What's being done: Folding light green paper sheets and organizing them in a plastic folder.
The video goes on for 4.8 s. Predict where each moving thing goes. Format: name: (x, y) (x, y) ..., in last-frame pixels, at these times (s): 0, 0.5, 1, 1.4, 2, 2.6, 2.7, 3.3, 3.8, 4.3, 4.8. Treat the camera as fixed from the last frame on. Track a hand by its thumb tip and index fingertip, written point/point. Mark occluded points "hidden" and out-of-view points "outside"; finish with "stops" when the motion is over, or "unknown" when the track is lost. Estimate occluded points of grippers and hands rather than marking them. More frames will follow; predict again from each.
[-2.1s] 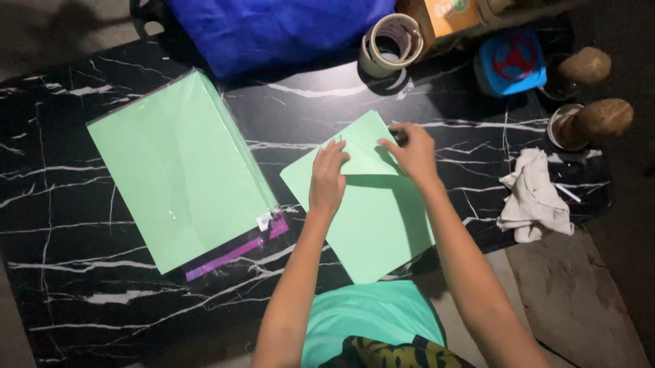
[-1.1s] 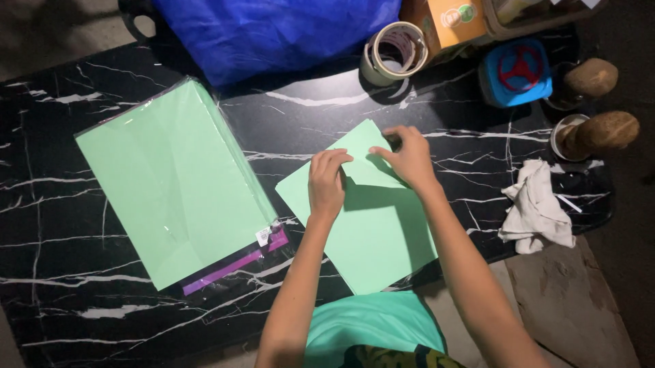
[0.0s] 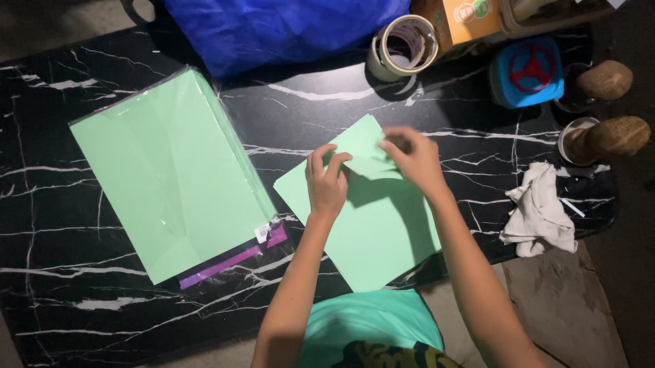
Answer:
left hand: (341, 170)/(346, 159) (339, 171)/(345, 162) (343, 172)/(341, 145) (339, 173)/(346, 164) (336, 171)/(343, 164) (337, 173)/(346, 163) (338, 173)/(346, 164) (339, 176)/(342, 156) (337, 178)/(349, 171) stops
right hand: (382, 147)/(381, 138) (372, 146)/(386, 135) (376, 171)/(370, 159) (369, 145)/(377, 130) (372, 166)/(375, 159) (362, 136)/(370, 130) (359, 135)/(370, 117) (365, 156)/(366, 148) (366, 137)/(369, 118) (370, 161)/(366, 151) (362, 142)/(368, 123)

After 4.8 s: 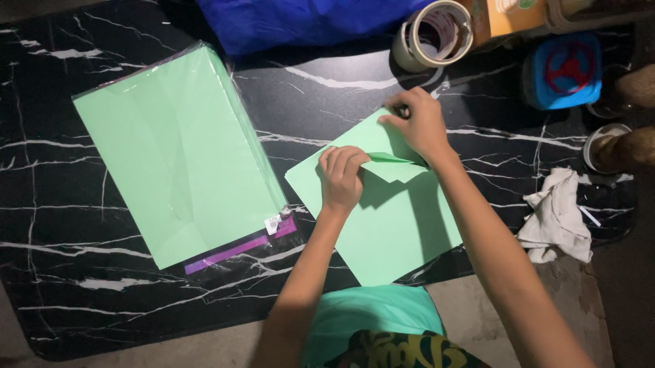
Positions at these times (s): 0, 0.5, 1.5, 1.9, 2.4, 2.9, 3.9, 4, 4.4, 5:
right hand: (380, 123)/(388, 103) (383, 159)/(385, 152) (387, 155)/(389, 149) (383, 121)/(390, 112) (384, 166)/(388, 155) (387, 125)/(390, 119) (383, 149)/(381, 124) (381, 140)/(380, 117) (397, 143)/(383, 124) (392, 135)/(387, 119)

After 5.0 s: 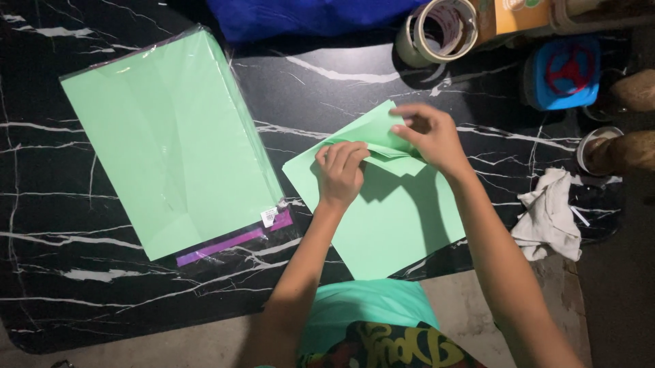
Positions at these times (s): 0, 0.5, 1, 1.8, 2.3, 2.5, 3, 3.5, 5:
right hand: (394, 130)/(390, 113) (395, 120)/(390, 108) (393, 121)/(395, 116) (394, 120)/(397, 114) (400, 125)/(399, 106) (387, 118)/(397, 101) (401, 144)/(392, 141) (385, 129)/(399, 113) (392, 135)/(385, 118)

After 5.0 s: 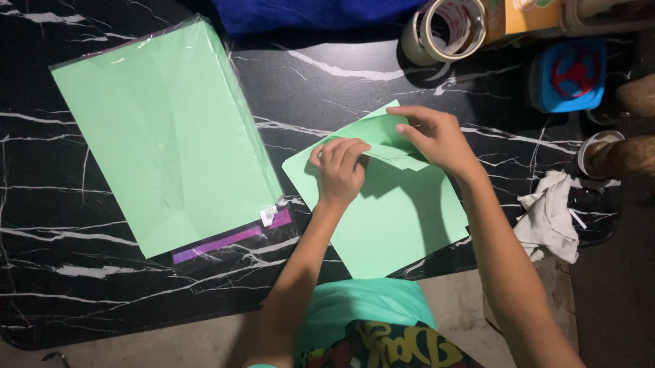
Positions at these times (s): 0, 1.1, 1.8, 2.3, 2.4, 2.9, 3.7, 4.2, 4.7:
stack of light green paper sheets: (377, 192) (376, 189) (388, 171) (487, 166) (470, 163) (492, 213) (471, 191) (435, 177) (428, 195)
left hand: (354, 158)/(365, 147) (355, 158)/(367, 146) (351, 191)/(298, 171) (389, 196)/(378, 170) (373, 179)/(357, 156) (424, 187)/(377, 129) (427, 158)/(382, 139) (341, 92)/(327, 97) (333, 182)/(347, 110)
right hand: (395, 132)/(388, 113) (395, 130)/(393, 130) (431, 165)/(431, 157) (481, 176)/(495, 155) (510, 172)/(482, 156) (600, 238)/(574, 157) outside/(641, 154) (508, 182)/(585, 151) (489, 151)/(492, 136)

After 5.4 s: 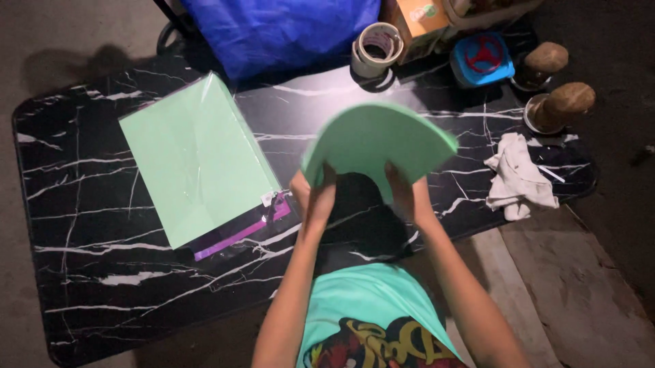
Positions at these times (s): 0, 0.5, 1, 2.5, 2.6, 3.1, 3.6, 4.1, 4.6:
stack of light green paper sheets: (377, 141) (380, 145) (374, 141) (378, 154) (395, 132) (364, 154) (369, 176) stops
left hand: (328, 162)/(324, 154) (330, 168)/(325, 167) (329, 169)/(328, 172) (340, 165)/(339, 165) (342, 161)/(341, 164) (342, 200)/(342, 203) (342, 222)/(327, 218) (329, 171)/(301, 158) (328, 179)/(301, 165)
right hand: (387, 166)/(389, 163) (387, 165)/(384, 165) (447, 142)/(446, 117) (380, 175)/(378, 166) (381, 173)/(379, 164) (416, 184)/(414, 189) (426, 208)/(422, 204) (405, 148)/(420, 125) (418, 150)/(430, 122)

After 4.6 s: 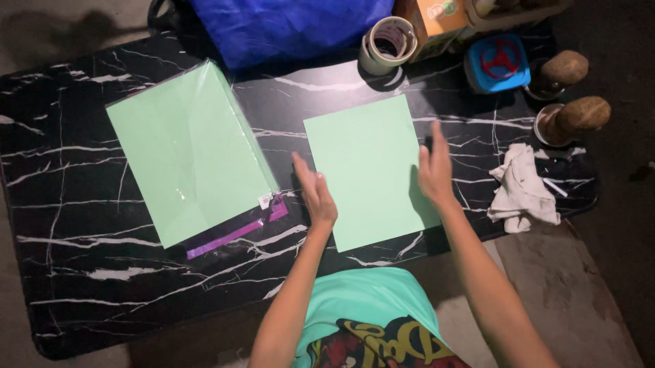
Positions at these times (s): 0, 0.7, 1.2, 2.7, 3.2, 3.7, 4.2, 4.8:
clear plastic packet of green paper: (192, 156) (192, 156) (167, 154) (188, 143) (205, 144) (212, 147) (188, 153) (192, 152)
left hand: (323, 173)/(296, 154) (310, 179)/(296, 165) (194, 228)/(175, 204) (210, 195)/(172, 189) (222, 199)/(184, 193) (228, 201)/(184, 191) (224, 198)/(179, 187) (212, 200)/(187, 188)
right hand: (420, 149)/(435, 121) (431, 163)/(435, 149) (293, 205)/(295, 175) (291, 181)/(286, 166) (302, 190)/(297, 167) (317, 203)/(335, 193) (259, 231)/(255, 214) (278, 201)/(264, 186)

